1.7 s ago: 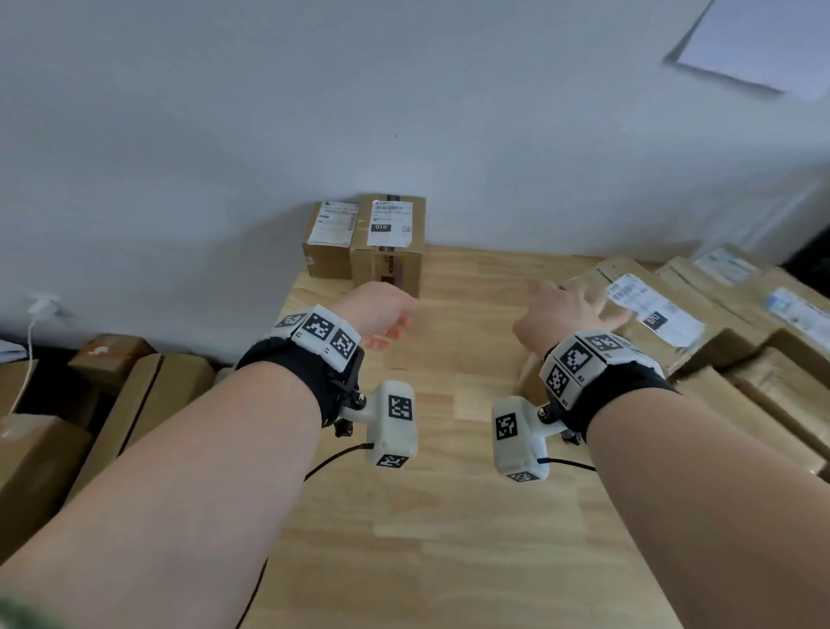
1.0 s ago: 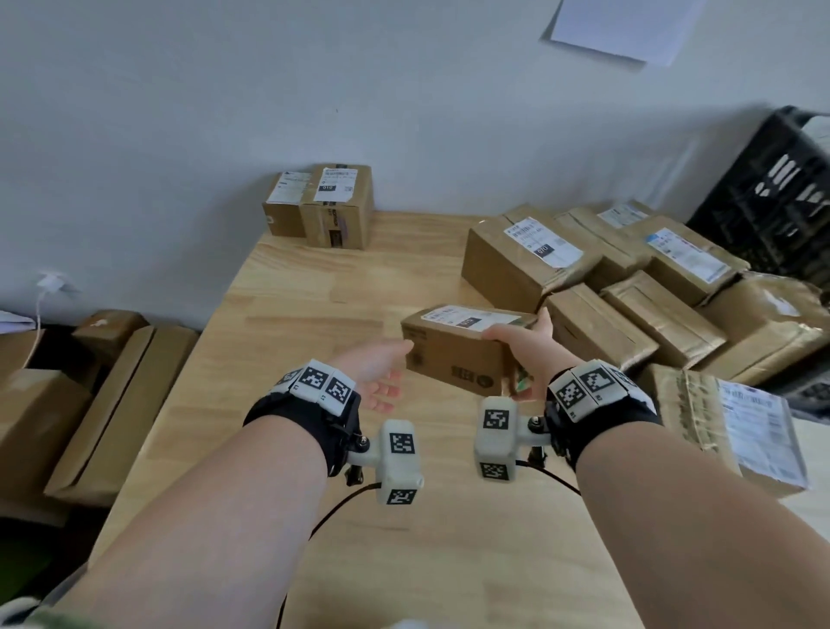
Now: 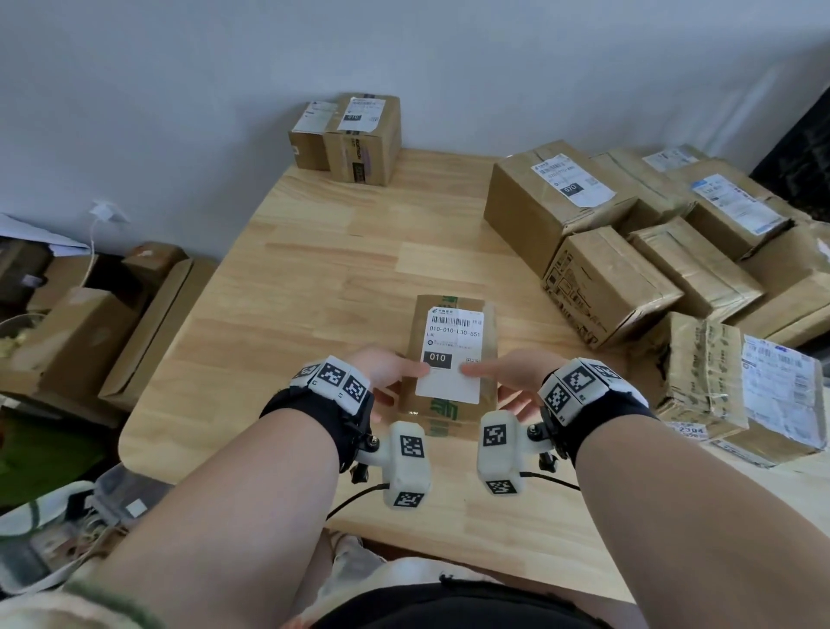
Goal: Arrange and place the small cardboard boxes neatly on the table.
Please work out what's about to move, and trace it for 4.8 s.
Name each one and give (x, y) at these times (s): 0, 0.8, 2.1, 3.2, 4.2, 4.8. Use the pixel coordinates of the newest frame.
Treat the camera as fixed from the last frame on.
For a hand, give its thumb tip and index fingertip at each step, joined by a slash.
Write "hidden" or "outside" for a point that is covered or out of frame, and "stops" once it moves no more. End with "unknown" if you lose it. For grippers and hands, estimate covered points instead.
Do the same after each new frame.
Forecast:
small cardboard box with green-printed tape: (451, 362) (462, 323) (449, 348) (452, 303) (430, 298) (450, 281)
left hand: (430, 369)/(420, 379) (432, 256)/(428, 296) (417, 290)/(430, 332) (431, 279)/(426, 298) (371, 292)/(367, 310) (384, 221)/(386, 254)
right hand: (460, 368)/(478, 388) (520, 297)/(505, 331) (499, 320)/(498, 341) (506, 305)/(499, 309) (494, 295)/(503, 289) (512, 249)/(517, 254)

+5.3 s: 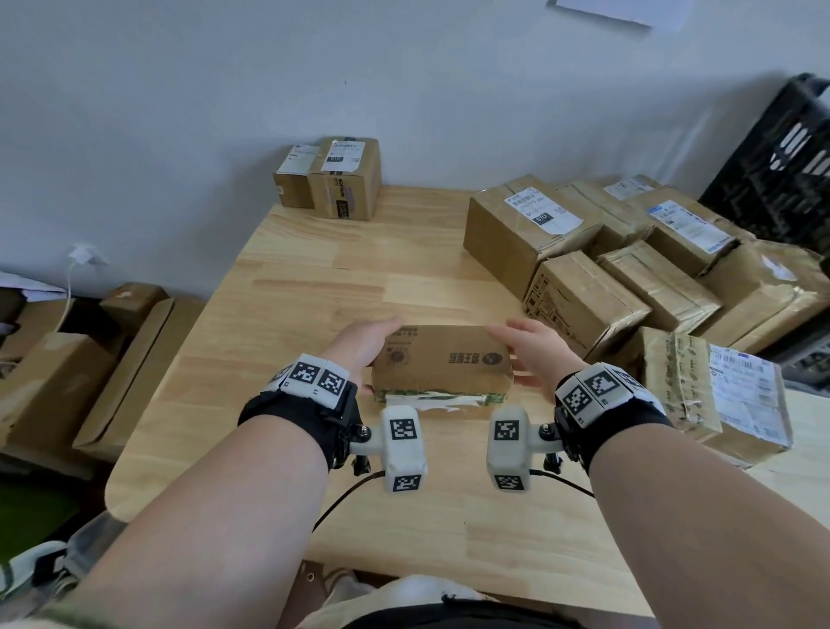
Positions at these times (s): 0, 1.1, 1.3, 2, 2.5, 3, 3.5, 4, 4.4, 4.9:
small cardboard box with green-printed tape: (441, 364) (439, 374) (443, 374) (448, 403) (447, 403) (453, 369) (440, 375) (441, 373) (443, 365) (440, 380)
left hand: (405, 315)/(398, 333) (435, 363)/(391, 370) (434, 345)/(394, 368) (428, 387)/(389, 399) (432, 390)/(396, 400) (418, 305)/(395, 345) (420, 352)/(389, 374) (422, 349)/(401, 374) (408, 328)/(399, 366) (413, 367)/(386, 375)
right hand: (485, 327)/(503, 323) (451, 364)/(495, 354) (454, 357)/(495, 367) (464, 391)/(493, 404) (461, 395)/(486, 405) (489, 324)/(497, 370) (459, 359)/(486, 390) (452, 353)/(480, 374) (465, 334)/(483, 365) (470, 366)/(498, 391)

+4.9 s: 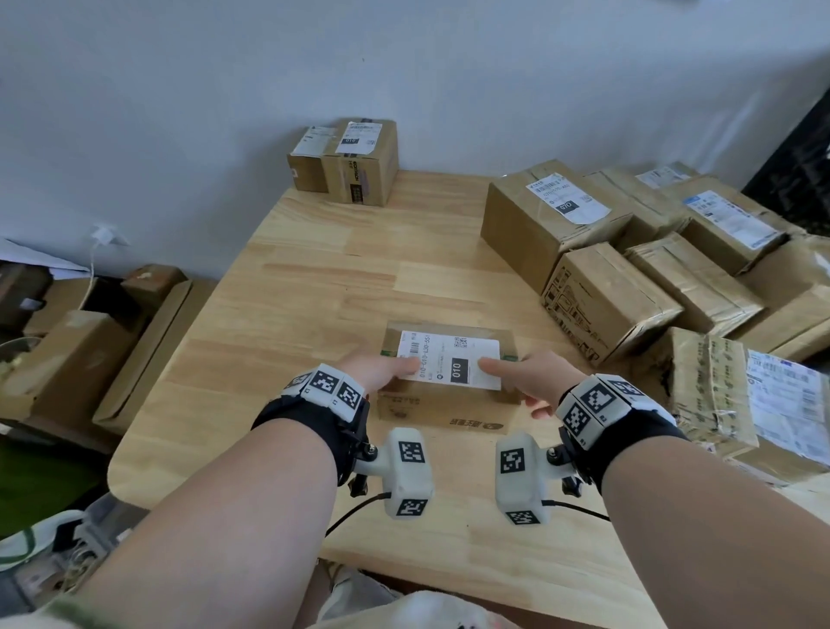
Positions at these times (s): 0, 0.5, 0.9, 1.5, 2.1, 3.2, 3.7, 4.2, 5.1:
small cardboard box with green-printed tape: (449, 375) (446, 376) (458, 350) (456, 336) (456, 337) (466, 302) (460, 332) (457, 323) (449, 284)
left hand: (421, 360)/(392, 367) (422, 367)/(395, 377) (433, 333)/(405, 315) (450, 318)/(434, 278) (453, 315)/(432, 315) (437, 257)/(440, 289) (454, 319)/(429, 297) (454, 304)/(426, 294) (429, 288)/(428, 294)
right hand: (481, 361)/(510, 388) (473, 373)/(512, 355) (480, 342)/(510, 338) (463, 313)/(475, 301) (461, 308)/(482, 323) (493, 261)/(498, 274) (467, 324)/(478, 308) (466, 307)/(482, 291) (488, 278)/(491, 256)

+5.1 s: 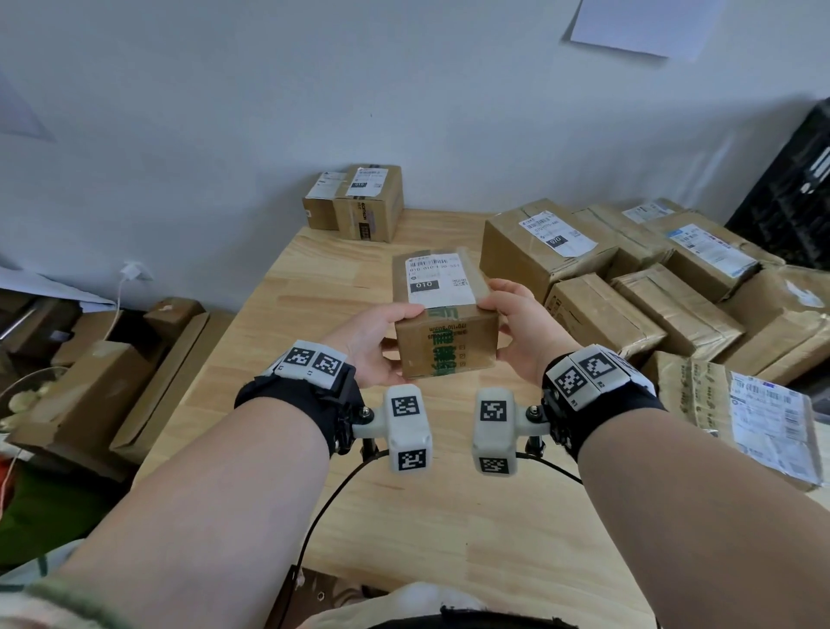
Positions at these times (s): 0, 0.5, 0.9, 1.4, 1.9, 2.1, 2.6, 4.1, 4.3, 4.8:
small cardboard box with green-printed tape: (442, 313) (394, 306) (319, 273) (301, 240) (310, 237) (305, 231) stops
small cardboard box with black line drawings: (603, 318) (603, 318) (603, 318) (603, 318) (603, 318) (603, 318) (603, 318) (344, 327) (321, 358) (301, 383)
left hand: (426, 317)/(426, 322) (366, 312)/(372, 312) (288, 269)/(292, 275) (273, 231)/(279, 234) (279, 238)/(286, 234) (276, 234)/(281, 234) (371, 244)/(368, 244) (309, 337)/(314, 344) (275, 382)/(271, 350) (234, 382)/(238, 366)
right hand: (479, 307)/(482, 287) (400, 306)/(406, 321) (318, 270)/(335, 277) (311, 252)/(335, 257) (323, 248)/(343, 252) (334, 247)/(353, 252) (447, 253)/(461, 251) (346, 315)/(352, 338) (324, 298)/(322, 347) (310, 328)/(303, 363)

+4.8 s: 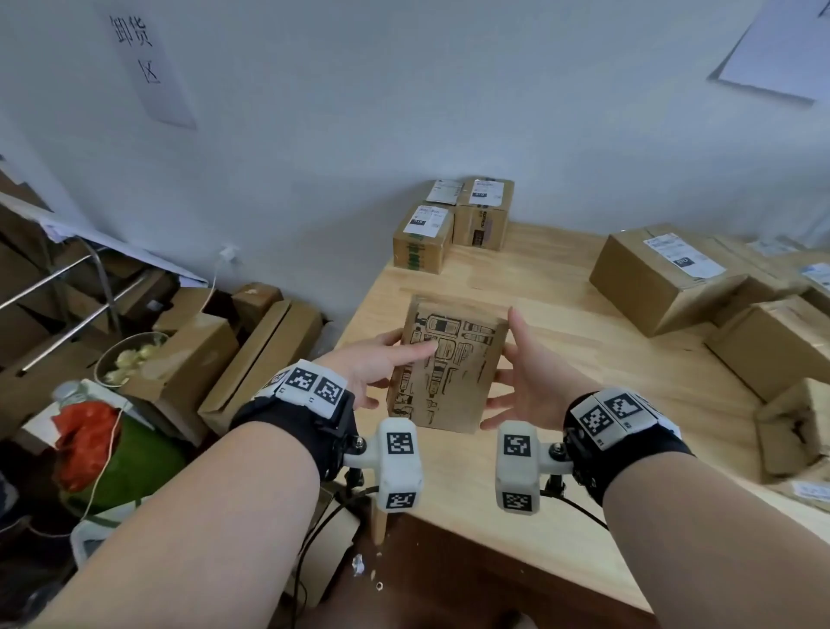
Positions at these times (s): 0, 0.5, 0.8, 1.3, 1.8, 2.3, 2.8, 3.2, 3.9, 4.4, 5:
small cardboard box with black line drawings: (447, 364) (486, 366) (491, 366) (475, 360) (491, 362) (503, 346) (562, 369) (597, 387) (611, 416) (583, 420) (571, 440)
left hand: (438, 348)/(415, 339) (458, 302)/(468, 344) (457, 312)/(468, 343) (453, 336)/(453, 341) (464, 367)/(469, 337) (495, 348)/(478, 307) (552, 337)/(547, 335) (576, 358)/(574, 348) (578, 388)/(583, 395) (556, 361)/(560, 373) (572, 403)/(546, 402)
right hand: (506, 309)/(472, 343) (554, 321)/(518, 340) (544, 331)/(522, 344) (519, 363)/(519, 332) (535, 325)/(519, 340) (556, 321)/(538, 322) (619, 348)/(639, 352) (667, 374)/(693, 397) (685, 422)/(694, 429) (667, 392)/(661, 411) (621, 426)/(640, 434)

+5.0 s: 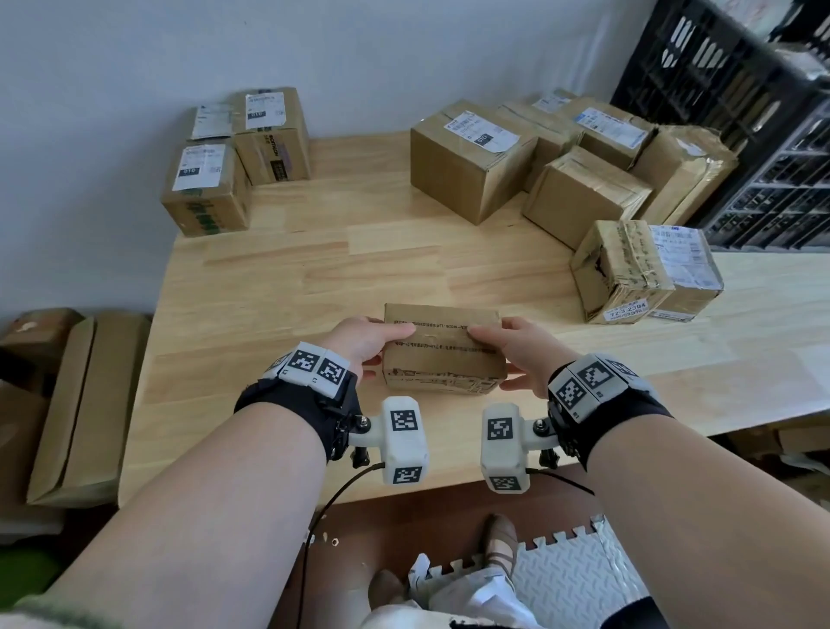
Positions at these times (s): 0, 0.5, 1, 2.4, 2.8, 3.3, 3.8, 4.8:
small cardboard box with black line drawings: (442, 348) (441, 343) (446, 341) (461, 339) (464, 358) (467, 346) (460, 339) (456, 338)
left hand: (417, 328)/(397, 334) (433, 319)/(391, 313) (426, 275)/(397, 310) (446, 310)/(396, 293) (472, 351)/(422, 325) (473, 312)/(436, 341) (437, 334)/(397, 315) (437, 328)/(408, 324)
right hand: (465, 331)/(486, 327) (452, 329)/(474, 325) (462, 295)/(477, 304) (478, 312)/(504, 286) (476, 357)/(488, 338) (470, 324)/(490, 318) (480, 335)/(498, 301) (469, 332)/(482, 332)

